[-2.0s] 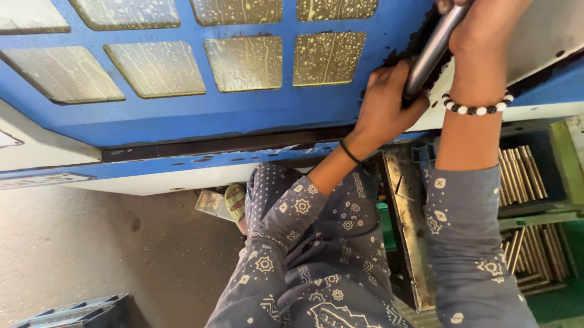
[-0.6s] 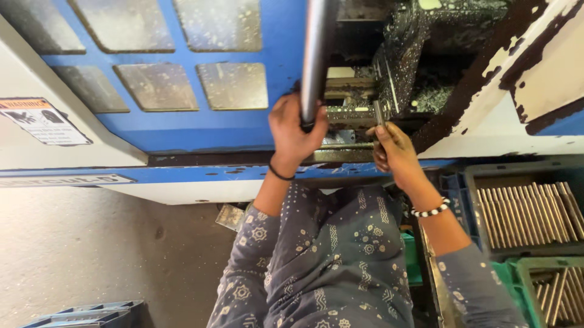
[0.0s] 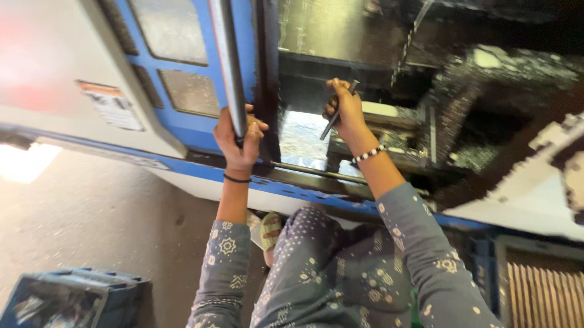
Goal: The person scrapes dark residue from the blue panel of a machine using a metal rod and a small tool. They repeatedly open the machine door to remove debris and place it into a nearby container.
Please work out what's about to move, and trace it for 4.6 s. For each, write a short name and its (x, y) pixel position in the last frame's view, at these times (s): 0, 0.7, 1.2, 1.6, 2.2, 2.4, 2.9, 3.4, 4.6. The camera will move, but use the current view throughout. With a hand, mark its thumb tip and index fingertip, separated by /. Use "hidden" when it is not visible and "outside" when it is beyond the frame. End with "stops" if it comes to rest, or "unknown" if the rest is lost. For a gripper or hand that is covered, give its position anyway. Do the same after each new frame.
blue sliding machine door with windows and bar handle: (196, 77) (189, 70) (175, 57) (182, 47) (168, 27) (148, 21) (178, 52) (186, 8) (323, 101)
plain steel rod: (339, 111) (324, 78) (325, 68) (314, 60) (277, 53) (285, 57) (285, 57) hidden hidden
steel rod with machined tip: hidden (300, 57) (320, 65) (318, 66) (292, 79) (317, 69) (302, 89) (490, 217) outside
left hand: (253, 124)/(250, 109) (228, 120)/(224, 109) (224, 120)/(219, 110) (229, 122)/(225, 112) (225, 127)/(221, 116) (225, 127)/(218, 116) (222, 125)/(219, 118) (234, 116)/(217, 101) (384, 147)/(379, 141)
right hand: (337, 81)/(331, 85) (326, 62)/(317, 62) (351, 61)/(327, 57) (330, 47)/(312, 56) (286, 43)/(288, 68) (302, 54)/(316, 58) (287, 86)/(300, 63) (490, 208)/(471, 193) outside

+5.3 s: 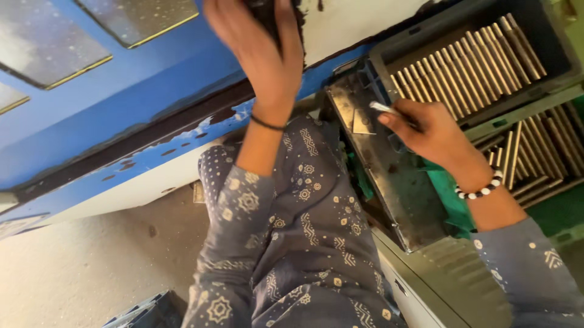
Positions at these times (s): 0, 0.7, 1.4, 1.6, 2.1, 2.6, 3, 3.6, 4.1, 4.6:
steel rod with machined tip: (395, 113) (388, 106) (375, 110) (375, 118) (379, 127) (377, 132) (375, 131) (380, 128) (381, 126) (383, 124)
small flat notched metal gauge: (361, 124) (337, 132) (337, 113) (341, 112) (352, 118) (355, 125) (357, 125) (365, 126) stops
left hand: (281, 14)/outside (335, 131)/(322, 122) (327, 79)/(341, 94) (328, 72)/(342, 78) (346, 79)/(353, 75) (350, 83)/(354, 70) (341, 78)/(341, 53) (343, 78)/(340, 50) (340, 83)/(348, 73) (346, 95)/(361, 121)
right hand: (383, 118)/(397, 125) (375, 113)/(393, 108) (369, 120)/(374, 105) (368, 129)/(369, 116) (377, 128)/(368, 136) (372, 135)/(361, 134) (370, 136)/(364, 129) (374, 135)/(368, 128) (376, 132)/(368, 122) (374, 128)/(368, 127)

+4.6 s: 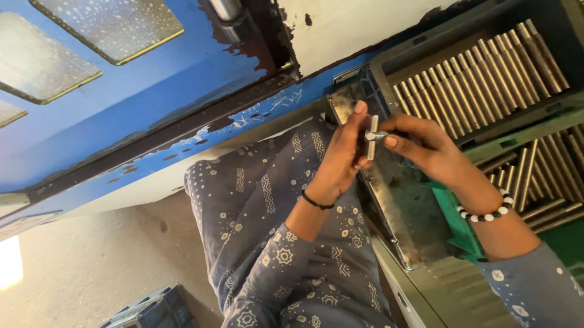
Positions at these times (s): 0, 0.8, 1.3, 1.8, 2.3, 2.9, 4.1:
steel rod with machined tip: (394, 138) (387, 147) (392, 148) (395, 148) (421, 125) (396, 133) (398, 148)
left hand: (358, 106)/(372, 133) (354, 106)/(359, 132) (356, 110)/(367, 131) (364, 107)/(370, 129) (355, 98)/(363, 122) (356, 95)/(369, 116) (373, 104)/(378, 123)
right hand: (385, 141)/(379, 140) (363, 168)/(377, 160) (372, 164)/(377, 156) (374, 163)/(381, 163) (409, 121)/(416, 132) (383, 139)/(385, 128) (372, 164)/(387, 155)

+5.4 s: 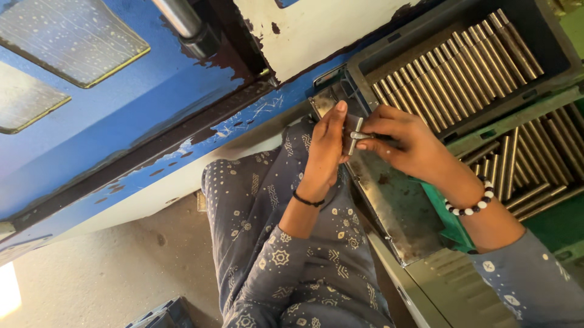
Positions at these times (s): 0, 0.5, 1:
steel rod with machined tip: (376, 137) (380, 148) (372, 147)
small flat notched metal gauge: (354, 136) (366, 149) (351, 140)
left hand: (339, 104)/(353, 121) (358, 117)/(355, 136) (339, 106)/(347, 129)
right hand: (362, 147)/(361, 135) (374, 160)/(372, 150) (357, 162)/(363, 157)

